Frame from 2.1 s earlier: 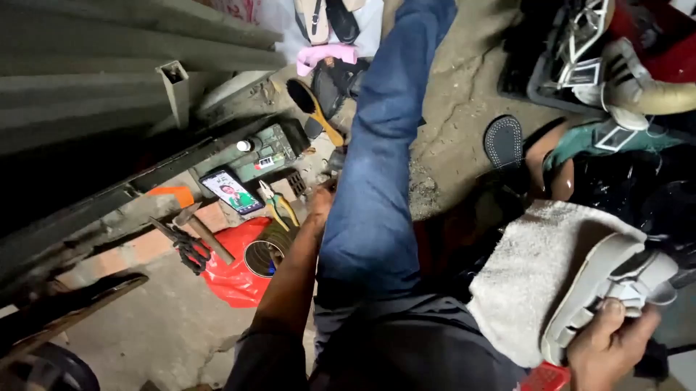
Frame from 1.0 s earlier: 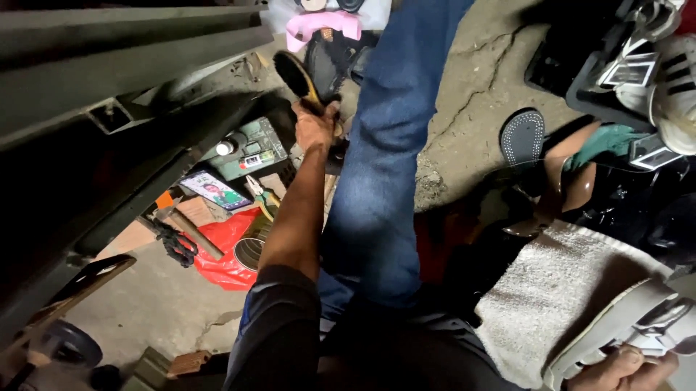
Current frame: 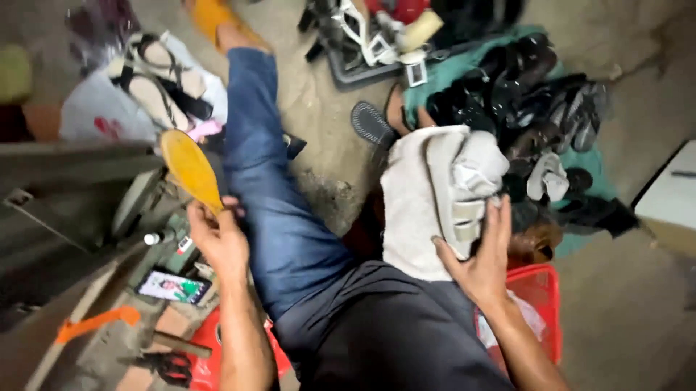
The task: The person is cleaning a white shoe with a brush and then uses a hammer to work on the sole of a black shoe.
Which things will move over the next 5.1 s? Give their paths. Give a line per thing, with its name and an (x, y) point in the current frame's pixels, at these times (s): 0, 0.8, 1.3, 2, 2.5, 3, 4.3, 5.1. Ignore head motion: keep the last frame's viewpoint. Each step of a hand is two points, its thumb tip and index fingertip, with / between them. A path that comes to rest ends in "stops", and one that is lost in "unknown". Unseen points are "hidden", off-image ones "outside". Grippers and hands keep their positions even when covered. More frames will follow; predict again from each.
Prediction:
yellow wooden shoe brush: (194, 174) (409, 191) (432, 222) (393, 172) (428, 203) (444, 212) (413, 175) (429, 198)
white strapped sandal: (465, 190) (480, 193) (476, 187) (448, 196) (455, 186) (460, 186) (461, 200) (447, 199)
left hand: (224, 210)/(225, 199) (406, 216)/(399, 226) (428, 240)/(428, 227) (405, 201)/(390, 168) (421, 233)/(422, 215) (439, 239)/(438, 220) (418, 209)/(409, 182) (438, 230)/(430, 205)
right hand: (437, 241)/(491, 201) (469, 238)/(493, 207) (472, 238)/(501, 214) (475, 227)/(461, 215) (479, 225)/(471, 206) (487, 227)/(477, 212) (490, 236)/(497, 207) (479, 233)/(485, 203)

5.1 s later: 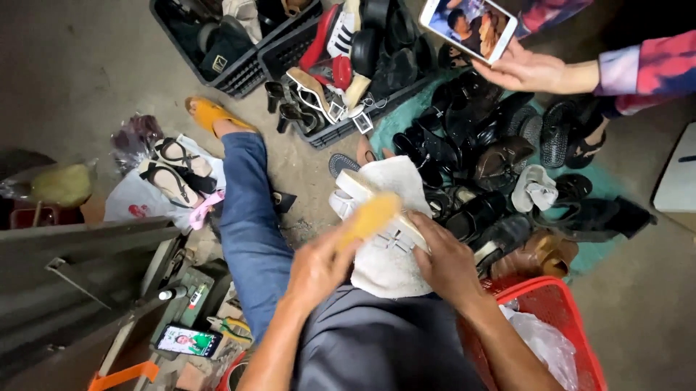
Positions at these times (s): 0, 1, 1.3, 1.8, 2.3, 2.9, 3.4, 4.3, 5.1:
yellow wooden shoe brush: (369, 219) (331, 197) (326, 197) (346, 208) (357, 216) (359, 211) (370, 210) (362, 209) (351, 206)
white strapped sandal: (381, 217) (375, 217) (374, 217) (378, 216) (381, 217) (398, 229) (391, 231) (391, 221) (454, 211)
left hand: (365, 242)/(357, 222) (327, 224)/(317, 196) (325, 221)/(313, 194) (343, 232)/(332, 207) (355, 242)/(344, 217) (357, 238)/(347, 204) (364, 237)/(355, 205) (354, 236)/(348, 207) (362, 223)/(345, 204)
right hand: (418, 243)/(412, 214) (414, 244)/(397, 215) (417, 243)/(396, 213) (420, 243)/(399, 212) (423, 246)/(403, 213) (447, 254)/(427, 219) (381, 229)/(398, 190) (384, 212)/(395, 194) (468, 194)/(476, 170)

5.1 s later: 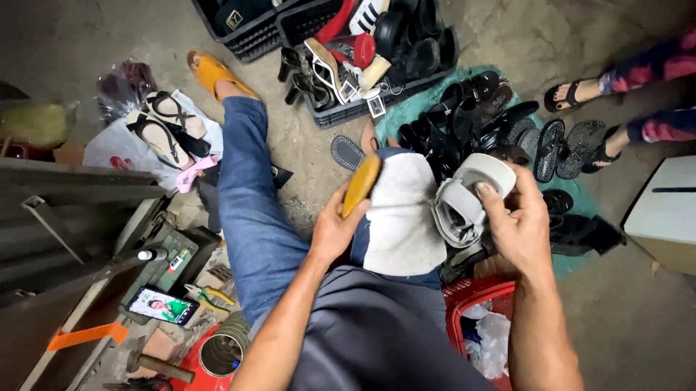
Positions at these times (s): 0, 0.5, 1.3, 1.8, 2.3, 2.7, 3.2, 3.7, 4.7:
yellow wooden shoe brush: (360, 186) (351, 148) (411, 278) (405, 209) (397, 205) (443, 232) (381, 174) (401, 188) (387, 172)
white strapped sandal: (470, 201) (502, 215) (475, 189) (433, 174) (411, 190) (433, 205) (449, 215) (441, 210) (442, 196)
left hand: (370, 204)/(353, 184) (353, 177)/(337, 148) (388, 292)/(408, 259) (376, 241)/(379, 210) (371, 239)/(371, 210) (412, 252)/(420, 223) (372, 200)/(372, 173) (383, 212)/(387, 201) (380, 198)/(376, 182)
right hand: (487, 186)/(498, 163) (539, 198)/(545, 183) (481, 186)/(501, 165) (410, 199)/(413, 169) (428, 208)/(437, 186) (451, 242)/(457, 197) (456, 237)/(461, 200) (464, 220)/(469, 197) (472, 206)/(475, 206)

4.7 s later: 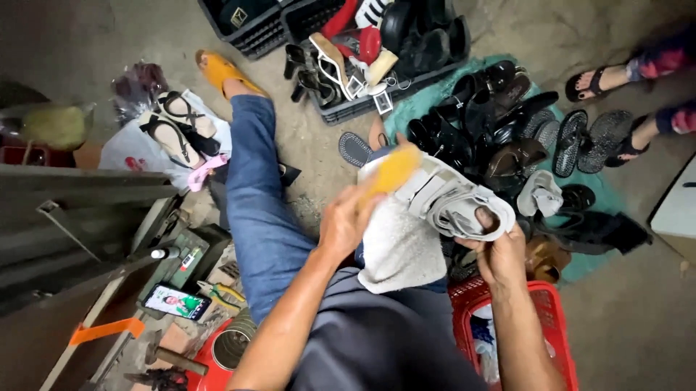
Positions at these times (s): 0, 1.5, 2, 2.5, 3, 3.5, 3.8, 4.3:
yellow wooden shoe brush: (390, 174) (393, 191) (498, 282) (449, 232) (442, 234) (423, 211) (381, 181) (382, 194)
white strapped sandal: (448, 199) (449, 202) (442, 200) (440, 202) (430, 210) (426, 219) (425, 213) (419, 208)
left hand: (384, 201)/(380, 185) (383, 215)/(381, 196) (460, 298)/(473, 265) (422, 258)/(426, 244) (417, 262)/(424, 250) (399, 238)/(406, 223) (375, 204)/(373, 185) (374, 217)/(372, 191)
right hand: (479, 209)/(483, 209) (475, 211)/(477, 207) (477, 211)/(487, 195) (472, 220)/(481, 191) (490, 215)/(472, 205) (474, 211)/(455, 213) (474, 215)/(455, 209) (410, 250)/(435, 187)

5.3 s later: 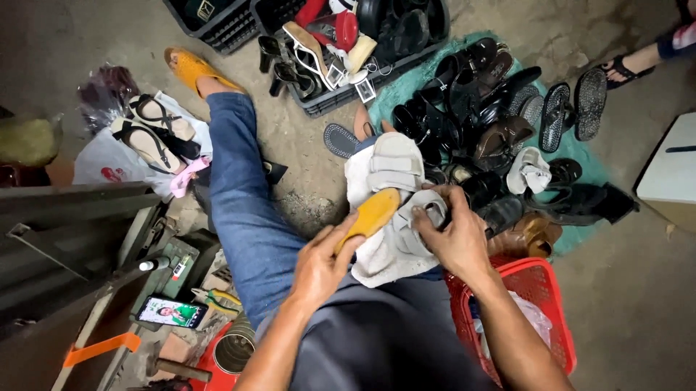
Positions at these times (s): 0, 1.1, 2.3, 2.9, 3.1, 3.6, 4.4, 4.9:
yellow wooden shoe brush: (372, 216) (351, 231) (361, 179) (344, 162) (361, 172) (368, 172) (237, 211) (182, 228)
white strapped sandal: (405, 190) (410, 193) (407, 194) (406, 191) (408, 190) (419, 191) (508, 183) (554, 140)
left hand: (364, 240)/(361, 213) (342, 255)/(339, 228) (351, 209)/(346, 184) (339, 190)/(334, 167) (350, 201)/(347, 195) (351, 194)/(346, 167) unknown
right hand: (413, 214)/(430, 195) (435, 149)/(449, 149) (435, 220)/(431, 191) (436, 215)/(437, 186) (436, 218)/(438, 188) (441, 221)/(445, 190) (511, 206)/(511, 216) (505, 173)/(496, 178)

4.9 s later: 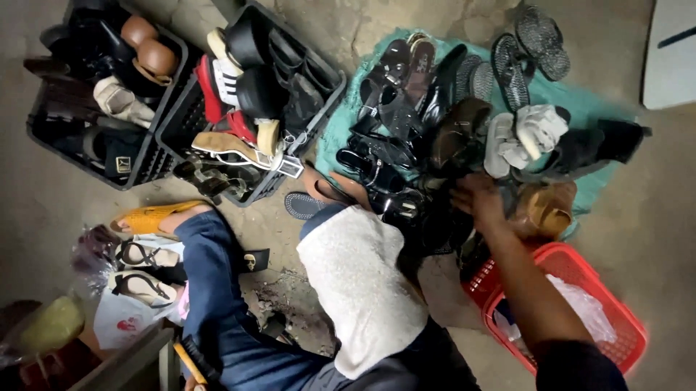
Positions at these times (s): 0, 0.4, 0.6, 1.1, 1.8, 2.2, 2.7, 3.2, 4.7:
yellow wooden shoe brush: (191, 363) (191, 367) (191, 368) (192, 367) (183, 379) (207, 380) (268, 351) (213, 342) (214, 334)
black sandal: hidden hidden hidden hidden (403, 142) (323, 267) (301, 269) (294, 266) (289, 268)
left hand: (198, 370)/(190, 363) (171, 304)/(166, 302) (168, 259)/(164, 259) (162, 283)/(147, 285) (211, 383)/(204, 368) (241, 372)/(227, 368) (287, 358)/(289, 357) (246, 336)/(248, 334) outside
right hand: (472, 173)/(470, 176) (427, 150)/(440, 144) (428, 161)/(441, 138) (394, 162)/(408, 151) (411, 150)/(415, 156) (353, 266)/(354, 249) (316, 281)/(327, 256) (305, 281)/(320, 260) (308, 279)/(302, 266)

